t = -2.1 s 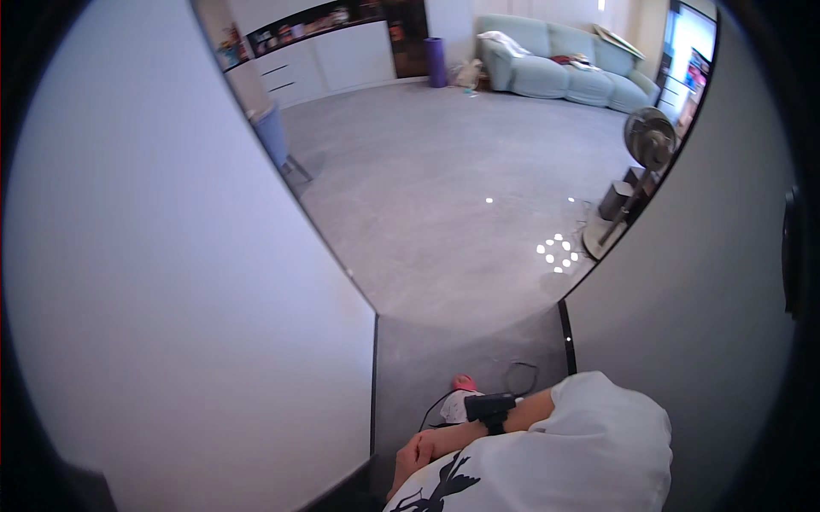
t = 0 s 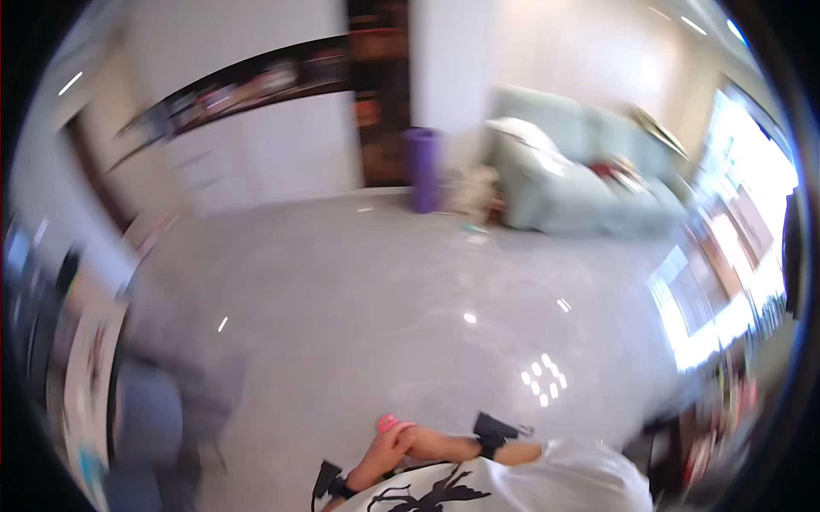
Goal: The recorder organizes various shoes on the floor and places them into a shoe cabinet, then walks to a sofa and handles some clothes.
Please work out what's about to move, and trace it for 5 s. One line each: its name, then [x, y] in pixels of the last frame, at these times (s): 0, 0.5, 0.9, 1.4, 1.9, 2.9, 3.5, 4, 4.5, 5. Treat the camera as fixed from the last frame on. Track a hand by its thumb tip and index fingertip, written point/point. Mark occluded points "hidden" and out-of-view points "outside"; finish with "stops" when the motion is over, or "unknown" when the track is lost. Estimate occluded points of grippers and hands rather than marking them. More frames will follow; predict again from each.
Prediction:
small beige garment: hidden hidden [554, 150] [554, 150] [554, 150] [554, 150] [552, 149] [569, 154] [606, 162] [650, 178]
left hand: [412, 436]/[410, 423] [474, 314]/[475, 311] [519, 241]/[516, 241] [569, 209]/[567, 214] [600, 201]/[600, 203] [580, 168]/[578, 170] [552, 159]/[549, 162] [565, 166]/[566, 169] [593, 163]/[596, 172] [647, 184]/[645, 188]
right hand: [398, 450]/[392, 449] [460, 319]/[457, 319] [506, 246]/[503, 245] [561, 212]/[559, 212] [601, 202]/[599, 202] [600, 163]/[598, 164] [563, 162]/[561, 163] [571, 160]/[567, 164] [607, 173]/[607, 172] [648, 187]/[647, 191]

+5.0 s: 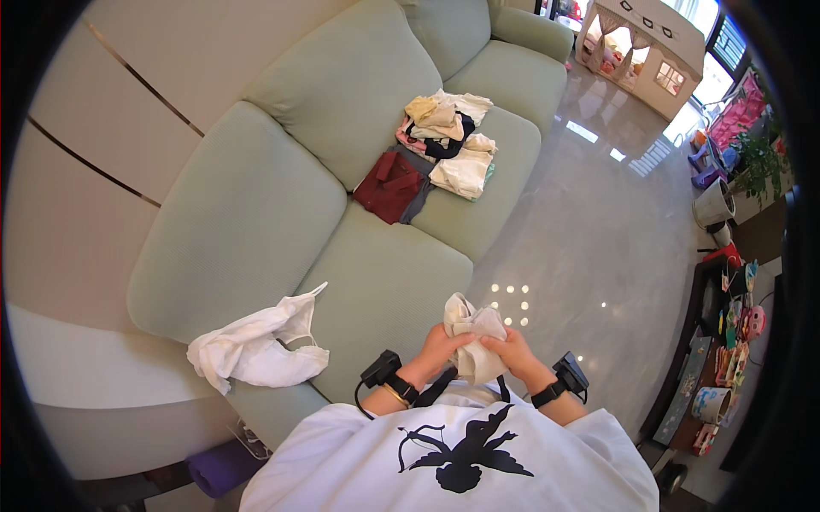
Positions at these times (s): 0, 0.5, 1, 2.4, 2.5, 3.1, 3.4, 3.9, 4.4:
small beige garment: [475, 335] [465, 313] [395, 325] [427, 228] [427, 228] hidden hidden hidden hidden
left hand: [473, 336]/[473, 325] [442, 304]/[457, 295] [395, 323]/[399, 310] [442, 300]/[447, 298] [441, 302]/[446, 299] [463, 480]/[458, 474] outside/[463, 509] outside outside
right hand: [484, 337]/[483, 328] [484, 318]/[484, 297] [417, 334]/[422, 317] [419, 292]/[434, 305] [416, 295]/[433, 308] [443, 479]/[456, 467] outside/[468, 504] outside outside

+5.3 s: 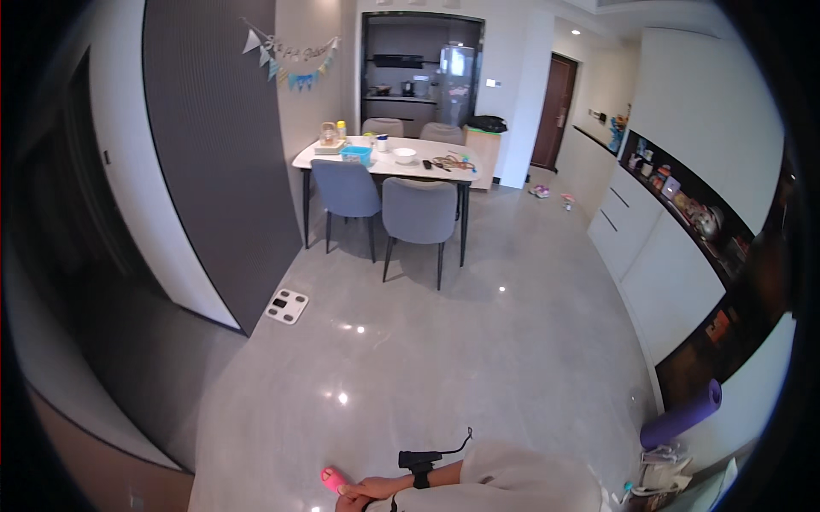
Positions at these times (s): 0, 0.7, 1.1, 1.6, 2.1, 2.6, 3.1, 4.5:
left hand: [363, 491]/[370, 490] [345, 424]/[353, 422] [412, 369]/[414, 368] [487, 304]/[487, 307] [536, 252]/[536, 255] [556, 211]/[555, 215] [570, 188]/[570, 192] [579, 156]/[579, 157]
right hand: [346, 487]/[354, 501] [334, 413]/[332, 407] [404, 359]/[396, 351] [481, 302]/[477, 295] [533, 253]/[531, 248] [553, 210]/[548, 208] [566, 191]/[564, 191] [578, 156]/[577, 157]

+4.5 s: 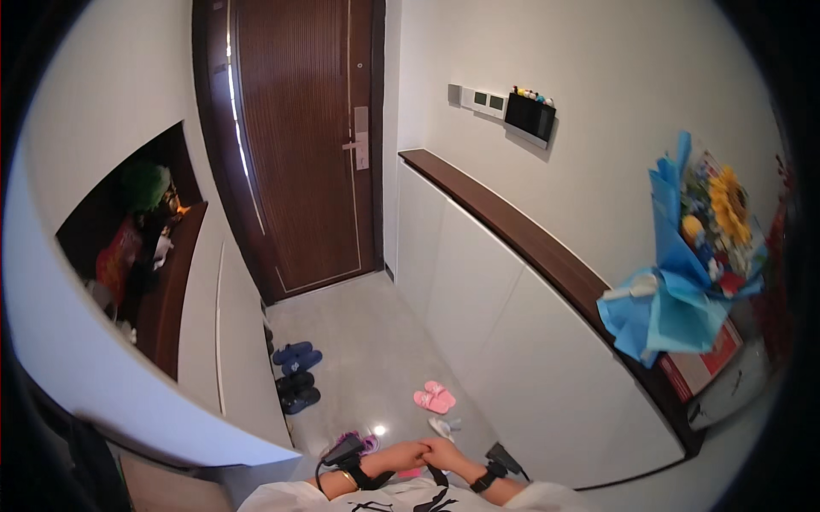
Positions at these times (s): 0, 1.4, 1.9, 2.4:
left hand: [426, 466]/[428, 460] [439, 102]/[439, 88] [462, 104]/[464, 93] [428, 91]/[433, 83]
right hand: [420, 454]/[413, 445] [438, 96]/[440, 85] [443, 98]/[449, 88] [444, 96]/[449, 89]

